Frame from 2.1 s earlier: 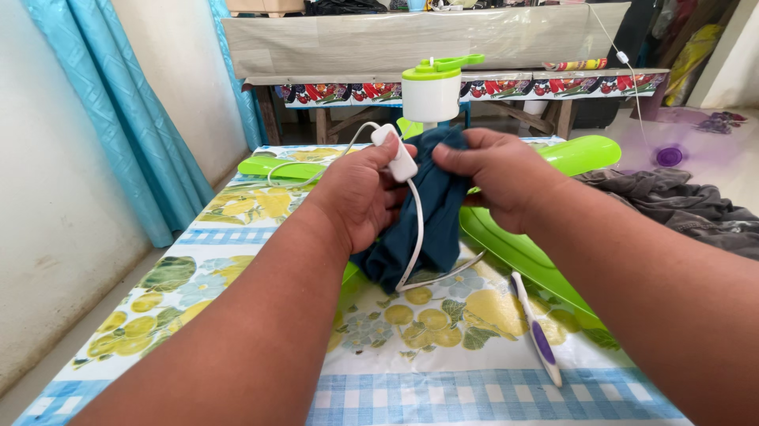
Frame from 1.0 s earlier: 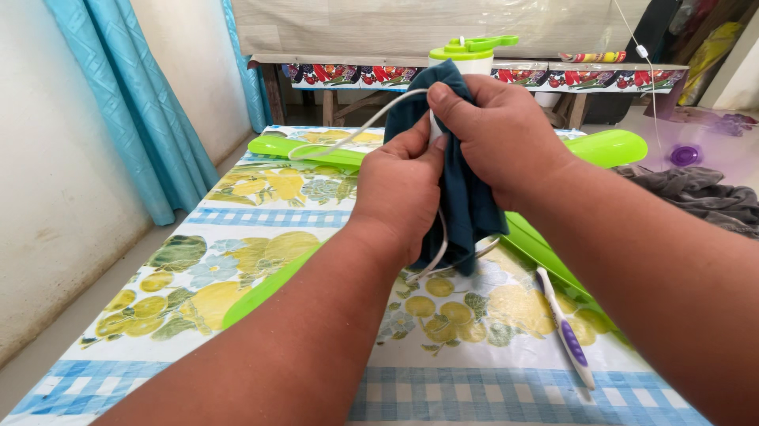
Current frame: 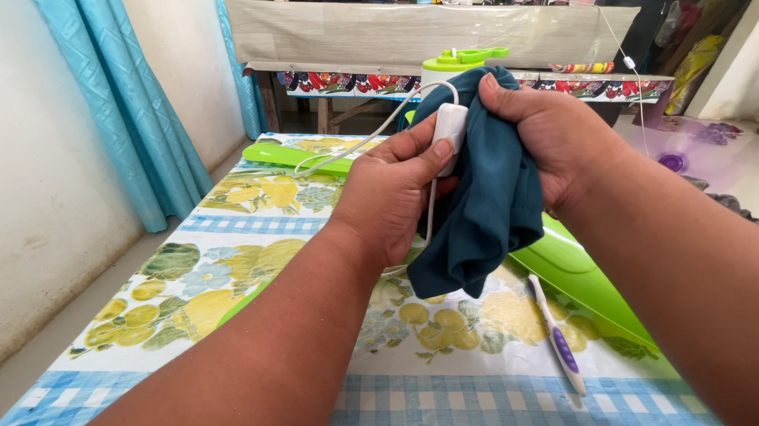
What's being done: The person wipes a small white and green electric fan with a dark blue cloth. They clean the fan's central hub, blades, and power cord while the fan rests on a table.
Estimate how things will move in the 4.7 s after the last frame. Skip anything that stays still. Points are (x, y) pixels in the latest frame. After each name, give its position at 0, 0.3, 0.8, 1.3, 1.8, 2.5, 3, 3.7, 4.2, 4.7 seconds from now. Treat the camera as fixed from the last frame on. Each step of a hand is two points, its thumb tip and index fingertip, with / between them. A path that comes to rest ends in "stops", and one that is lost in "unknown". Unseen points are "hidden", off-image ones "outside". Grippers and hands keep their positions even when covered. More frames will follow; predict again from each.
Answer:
dark blue cloth: (486, 189) (472, 185) (481, 159) (470, 189) (471, 197) (437, 228) (445, 212) (459, 208) (444, 218) (451, 211)
white power cord with switch: (448, 133) (438, 127) (432, 123) (430, 149) (431, 148) (392, 148) (386, 117) (404, 130) (406, 117) (396, 119)
left hand: (448, 144)/(454, 118) (443, 145)/(452, 119) (447, 137)/(444, 117) (455, 153)/(452, 130) (454, 156)/(442, 143) (382, 125)/(433, 124) (404, 107)/(435, 126) (373, 119)/(398, 125) (400, 114)/(412, 106) (372, 109)/(390, 108)
right hand: (480, 86)/(457, 100) (453, 118)/(445, 110) (514, 48)/(472, 76) (449, 98)/(435, 109) (452, 112)/(444, 112) (402, 163)/(400, 150) (407, 138)/(440, 132) (453, 155)/(459, 146) (412, 135)/(404, 105) (439, 140)/(434, 134)

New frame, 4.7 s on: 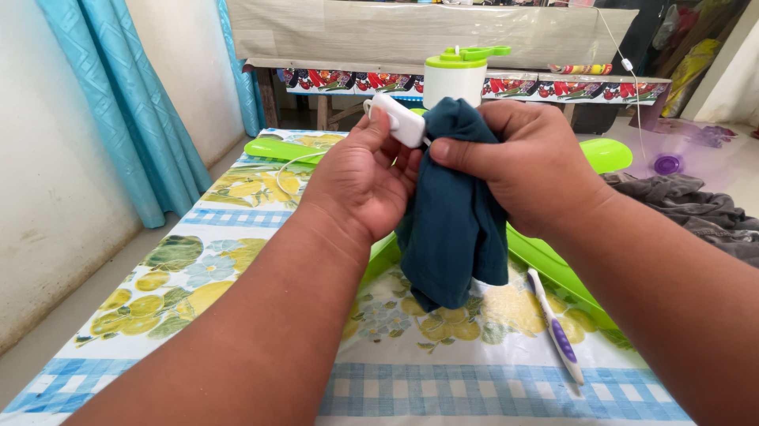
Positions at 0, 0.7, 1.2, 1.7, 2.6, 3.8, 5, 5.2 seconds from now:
dark blue cloth: (453, 211) (446, 204) (451, 207) (449, 211) (443, 224) (518, 239) (472, 231) (481, 214)
white power cord with switch: (398, 120) (419, 106) (415, 118) (405, 109) (401, 111) (282, 107) (317, 149) (310, 161)
left hand: (374, 109)/(393, 108) (421, 107)/(434, 94) (422, 120)/(428, 96) (409, 115)/(426, 96) (414, 121)/(392, 110) (270, 89)/(287, 104) (397, 98)/(406, 94) (418, 103)/(427, 108)
right hand: (442, 140)/(437, 134) (446, 103)/(421, 109) (429, 133)/(428, 119) (432, 124)/(424, 110) (418, 145)/(406, 107) (518, 192)/(487, 190) (466, 205)/(467, 191) (485, 169)/(477, 154)

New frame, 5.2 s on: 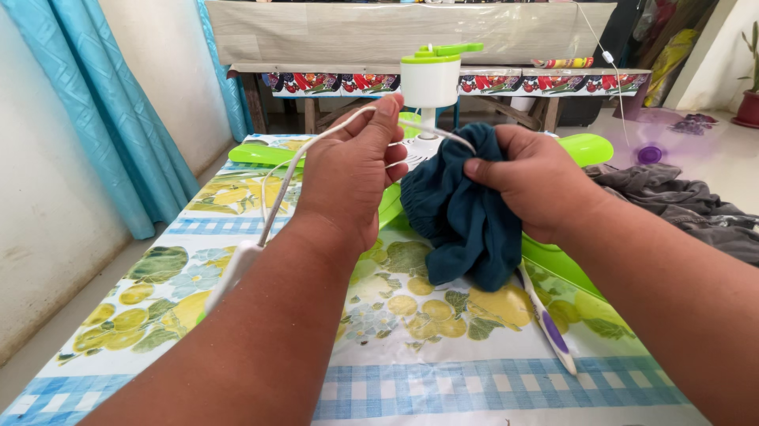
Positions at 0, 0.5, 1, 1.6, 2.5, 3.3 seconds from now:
dark blue cloth: (465, 211) (474, 211) (599, 159) (534, 174) (547, 189) (429, 236)
white power cord with switch: (291, 166) (323, 203) (302, 331) (283, 221) (223, 148) (227, 139)
left hand: (395, 103)/(405, 108) (454, 184)/(455, 179) (424, 271)/(492, 224) (461, 204)/(455, 214) (350, 107)/(372, 131) (360, 93)/(369, 119)
right hand: (467, 166)/(459, 151) (463, 153)/(449, 141) (582, 74)/(584, 40) (501, 264)/(488, 183) (504, 126)/(500, 112) (418, 170)/(423, 169)

